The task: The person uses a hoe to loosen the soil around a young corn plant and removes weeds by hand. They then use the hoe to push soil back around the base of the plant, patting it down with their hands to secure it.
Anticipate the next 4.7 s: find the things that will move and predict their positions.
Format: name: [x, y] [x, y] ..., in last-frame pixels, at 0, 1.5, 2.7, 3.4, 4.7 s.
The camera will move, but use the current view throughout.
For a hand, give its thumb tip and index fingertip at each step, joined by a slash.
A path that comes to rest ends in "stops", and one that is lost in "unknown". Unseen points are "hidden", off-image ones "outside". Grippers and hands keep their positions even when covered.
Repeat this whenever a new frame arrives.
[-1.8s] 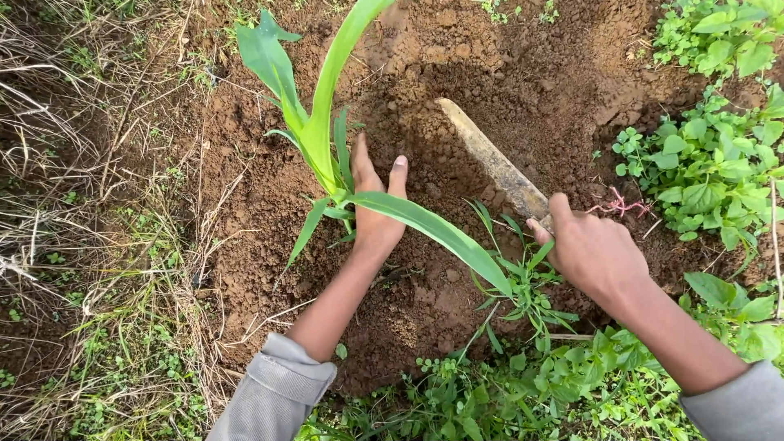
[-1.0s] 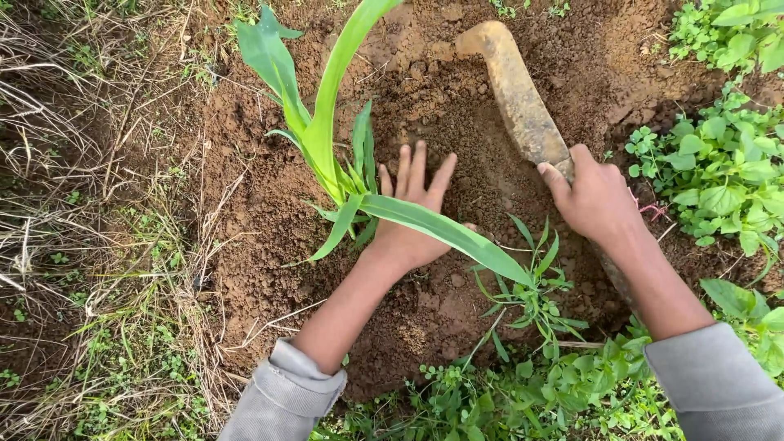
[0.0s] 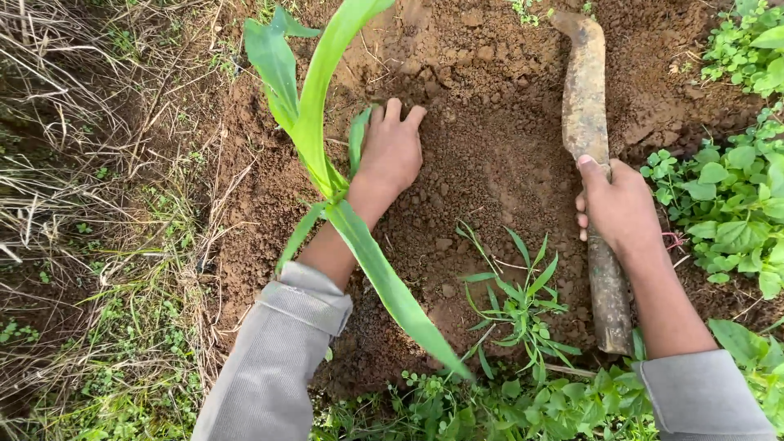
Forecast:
rusty hooked blade tool with wooden handle: [593, 165] [595, 166] [599, 229] [555, 261] [551, 234]
left hand: [406, 135]/[421, 114] [477, 269]/[449, 249] [458, 227]/[440, 176] [427, 164]/[394, 128] [444, 224]/[419, 184]
right hand: [584, 164]/[577, 188] [583, 161]/[578, 185] [577, 226]/[595, 234] [546, 292]/[558, 288] [532, 257]/[552, 252]

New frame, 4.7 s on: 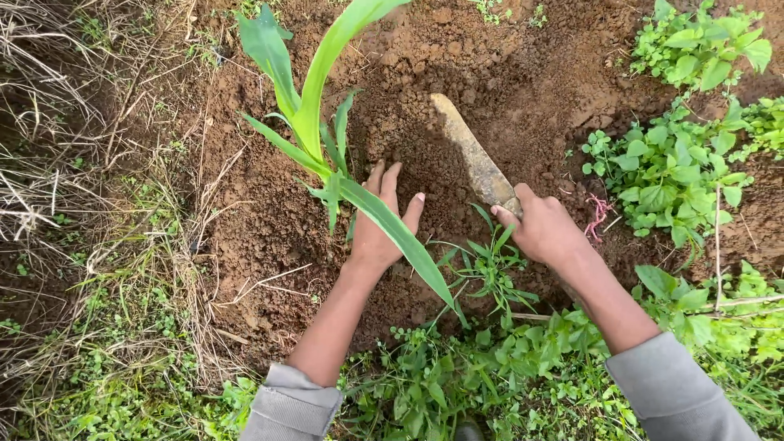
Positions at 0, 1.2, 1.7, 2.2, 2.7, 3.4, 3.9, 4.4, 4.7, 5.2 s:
rusty hooked blade tool with wooden handle: [512, 205] [529, 203] stops
left hand: [422, 195]/[399, 163] [497, 209]/[483, 167] [421, 157]/[384, 128] [289, 209]/[304, 207] [360, 166]/[371, 126] [350, 246]/[347, 228] [381, 253]/[387, 214] [348, 245]/[330, 201] [343, 220]/[339, 201] [342, 221]/[339, 209]
right hand: [497, 225]/[514, 220] [512, 216]/[535, 215] [509, 209]/[534, 212] [509, 210]/[536, 213] [509, 207]/[536, 211] [517, 208]/[537, 214] [517, 206]/[536, 213] stops

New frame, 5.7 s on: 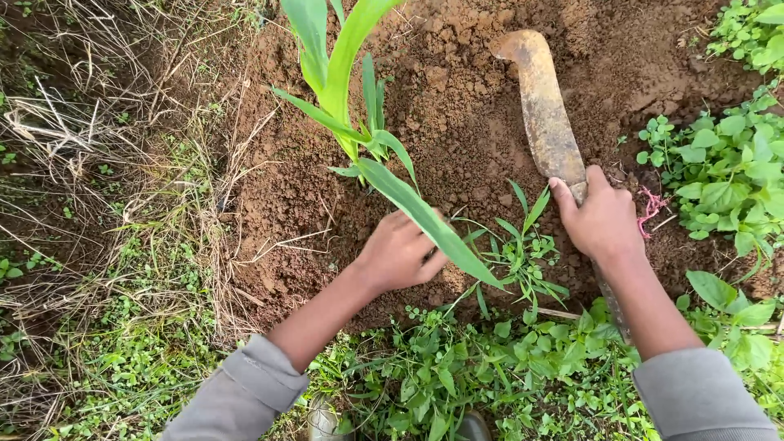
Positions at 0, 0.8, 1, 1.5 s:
left hand: [451, 247]/[454, 234] [539, 81]/[519, 39] [529, 85]/[521, 66] [509, 142]/[504, 115]

